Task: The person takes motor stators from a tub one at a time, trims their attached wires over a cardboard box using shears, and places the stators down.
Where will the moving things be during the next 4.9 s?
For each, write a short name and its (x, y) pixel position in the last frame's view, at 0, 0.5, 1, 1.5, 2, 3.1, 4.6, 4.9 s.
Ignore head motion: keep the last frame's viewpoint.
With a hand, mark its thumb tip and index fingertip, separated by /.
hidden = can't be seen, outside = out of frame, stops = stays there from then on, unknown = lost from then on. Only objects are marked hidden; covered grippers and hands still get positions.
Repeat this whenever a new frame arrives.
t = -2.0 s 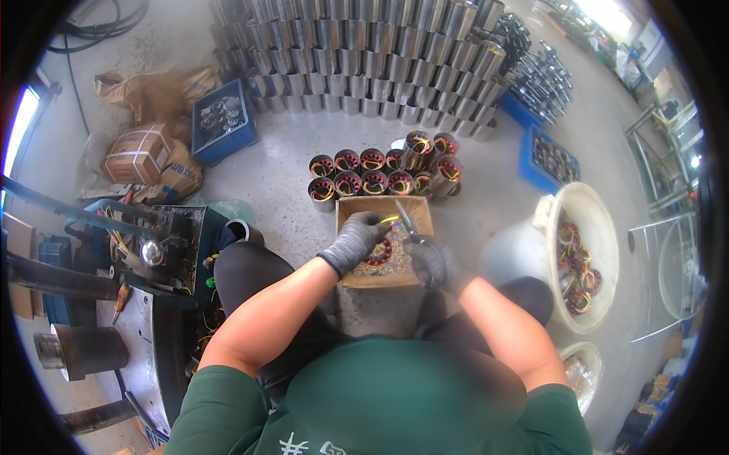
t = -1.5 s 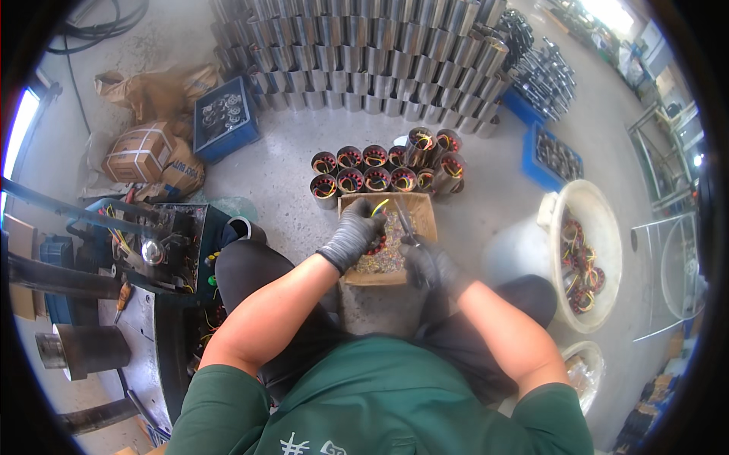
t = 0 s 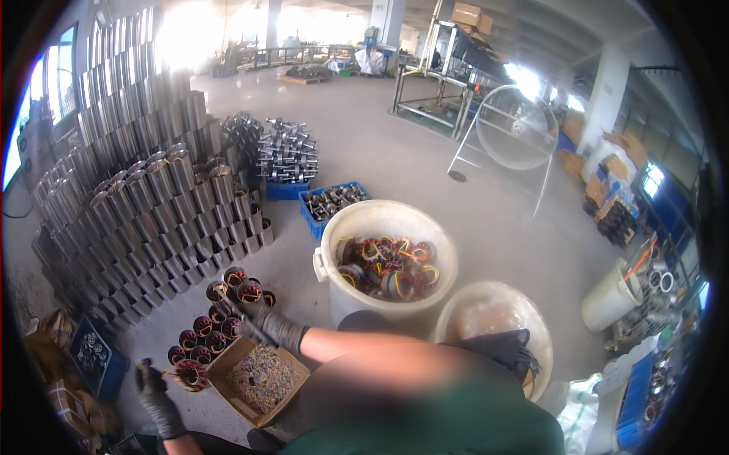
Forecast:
metal shears: (236, 307) (351, 227) hidden hidden hidden (252, 339) (249, 353) (248, 350)
left hand: (148, 363)/(150, 359) outside outside unknown
right hand: (242, 305)/(243, 314) (355, 246)/(361, 231) (377, 275)/(367, 257) (393, 271)/(395, 253) (407, 289)/(398, 273) (248, 357)/(244, 336) (243, 364)/(243, 349) (243, 361)/(242, 345)

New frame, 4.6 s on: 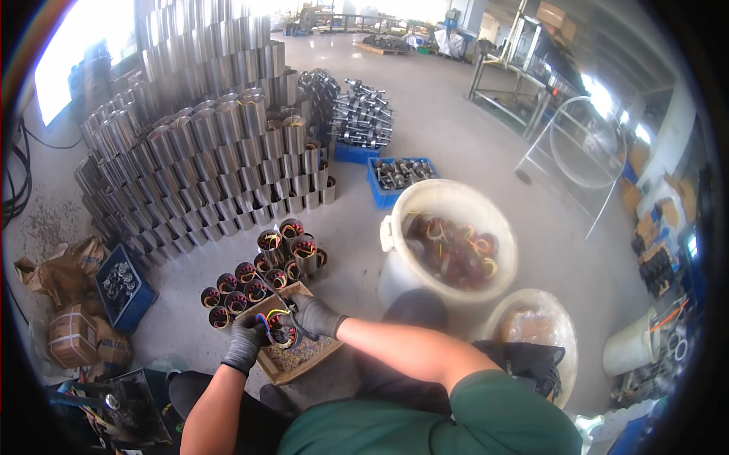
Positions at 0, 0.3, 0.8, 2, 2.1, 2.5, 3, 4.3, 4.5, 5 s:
metal shears: (288, 309) (288, 307) (299, 300) (288, 316) (285, 320) (285, 322) (287, 323) (293, 329) (292, 321) (289, 318)
red motor stator with wires: (282, 331) (283, 332) (284, 326) (252, 336) (252, 336) (263, 337) (260, 340) (271, 344) stops
left hand: (265, 325)/(265, 320) (272, 334)/(273, 324) (259, 333)/(255, 326) (253, 312)/(258, 312) (254, 314)/(257, 313) (264, 319)/(266, 314) (267, 320)/(268, 315) (276, 327)/(278, 326) (275, 328)/(275, 324) (276, 335)/(274, 329)
right hand: (279, 320)/(283, 305) (280, 316)/(283, 300) (281, 312)/(282, 300) (287, 327)/(288, 322) (285, 333)/(286, 328) (284, 333)/(287, 333) (286, 337)/(288, 334) (300, 340)/(296, 337) (296, 335)/(291, 330) (287, 332)/(287, 329)

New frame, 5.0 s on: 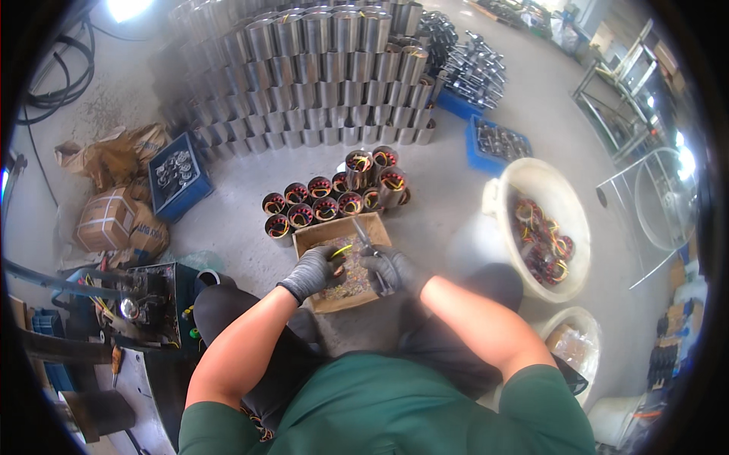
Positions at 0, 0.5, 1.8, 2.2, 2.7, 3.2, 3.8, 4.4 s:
metal shears: (368, 247) (375, 237) hidden hidden hidden (523, 164) (383, 220) (385, 235)
red motor stator with wires: hidden hidden hidden hidden hidden (491, 184) (358, 245) (362, 239)
left hand: (344, 260)/(343, 253) (334, 255)/(333, 250) (230, 363)/(226, 357) (231, 375)/(228, 371) (208, 332)/(202, 321) (350, 222)/(351, 203) (351, 240)/(349, 224) (362, 249)/(359, 246)
right hand: (362, 262)/(361, 258) (367, 238)/(353, 247) (550, 244)/(550, 228) (552, 243)/(554, 232) (560, 249)/(565, 237) (500, 181)/(501, 167) (365, 243)/(370, 226) (365, 243)/(373, 225)

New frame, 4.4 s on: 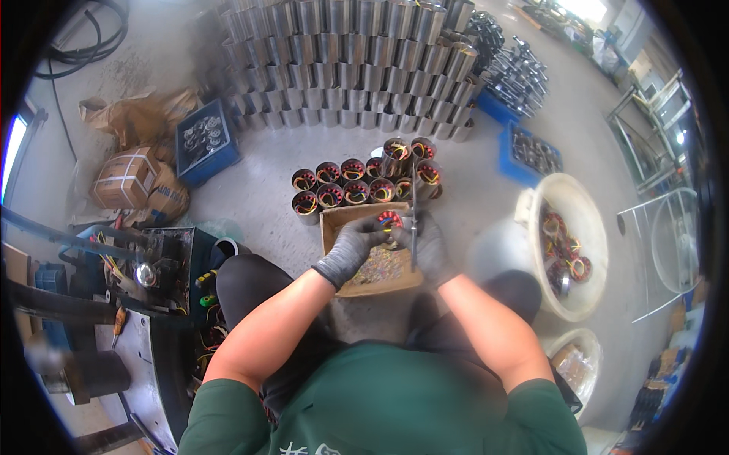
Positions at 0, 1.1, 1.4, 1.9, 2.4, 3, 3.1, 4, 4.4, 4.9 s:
metal shears: (413, 227) (408, 235) (399, 240) (392, 243) (388, 255) (548, 188) (570, 199) hidden hidden hidden
red motor stator with wires: (390, 229) (383, 231) (370, 249) (362, 253) (328, 233) (274, 199) (231, 216) hidden hidden hidden
left hand: (388, 238)/(386, 235) (380, 214)/(386, 216) (372, 218)/(373, 224) (375, 234)/(373, 236) (376, 246)/(373, 245) (225, 198)/(227, 188) (194, 226)/(192, 213) (230, 323)/(238, 320) (224, 251)/(226, 246) (364, 202)/(366, 192)
right hand: (393, 233)/(403, 216) (398, 229)/(394, 229) (384, 251)/(390, 244) (389, 262)/(386, 251) (393, 265)/(389, 262) (547, 188)/(540, 189) (558, 209)/(562, 202) (573, 256)/(581, 248) (579, 250)/(583, 251) (576, 260)/(583, 258)

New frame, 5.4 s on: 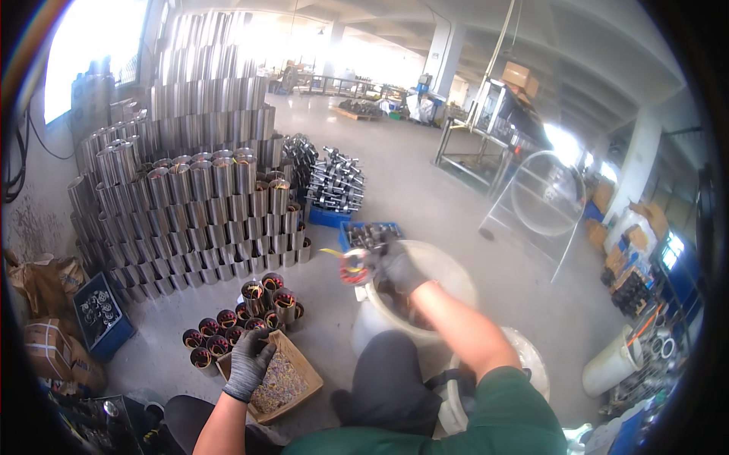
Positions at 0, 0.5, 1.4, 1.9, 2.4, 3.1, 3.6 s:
red motor stator with wires: (357, 267) (268, 353) (279, 358) (280, 358) (290, 357) (281, 380) (261, 372)
left hand: (273, 349)/(267, 332) (263, 358)/(252, 340) (256, 349)/(259, 346) (228, 333)/(233, 337) (249, 344)/(254, 342) (272, 371)/(274, 368) (254, 356)/(258, 361)
right hand: (366, 255)/(371, 239) (276, 340)/(274, 331) (278, 343)/(281, 338) (275, 352)/(277, 340) (283, 341)/(285, 336) (273, 350)/(274, 340) (276, 349)/(279, 350)

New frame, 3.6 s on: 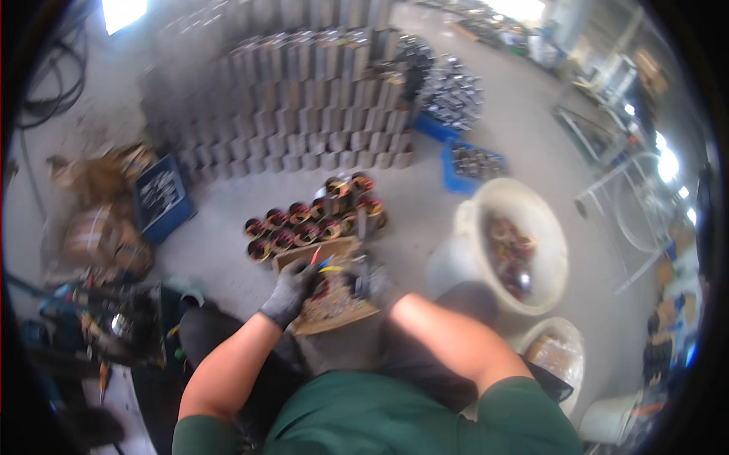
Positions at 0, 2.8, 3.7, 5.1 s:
metal shears: (363, 264) (360, 248) (468, 173) (532, 190)
left hand: (315, 266)/(318, 272) (174, 319)/(173, 308) (195, 326)/(193, 317) (329, 245)/(328, 236)
right hand: (342, 264)/(346, 266) (338, 245)/(341, 244) (462, 170)/(457, 171) (517, 173)/(506, 177)

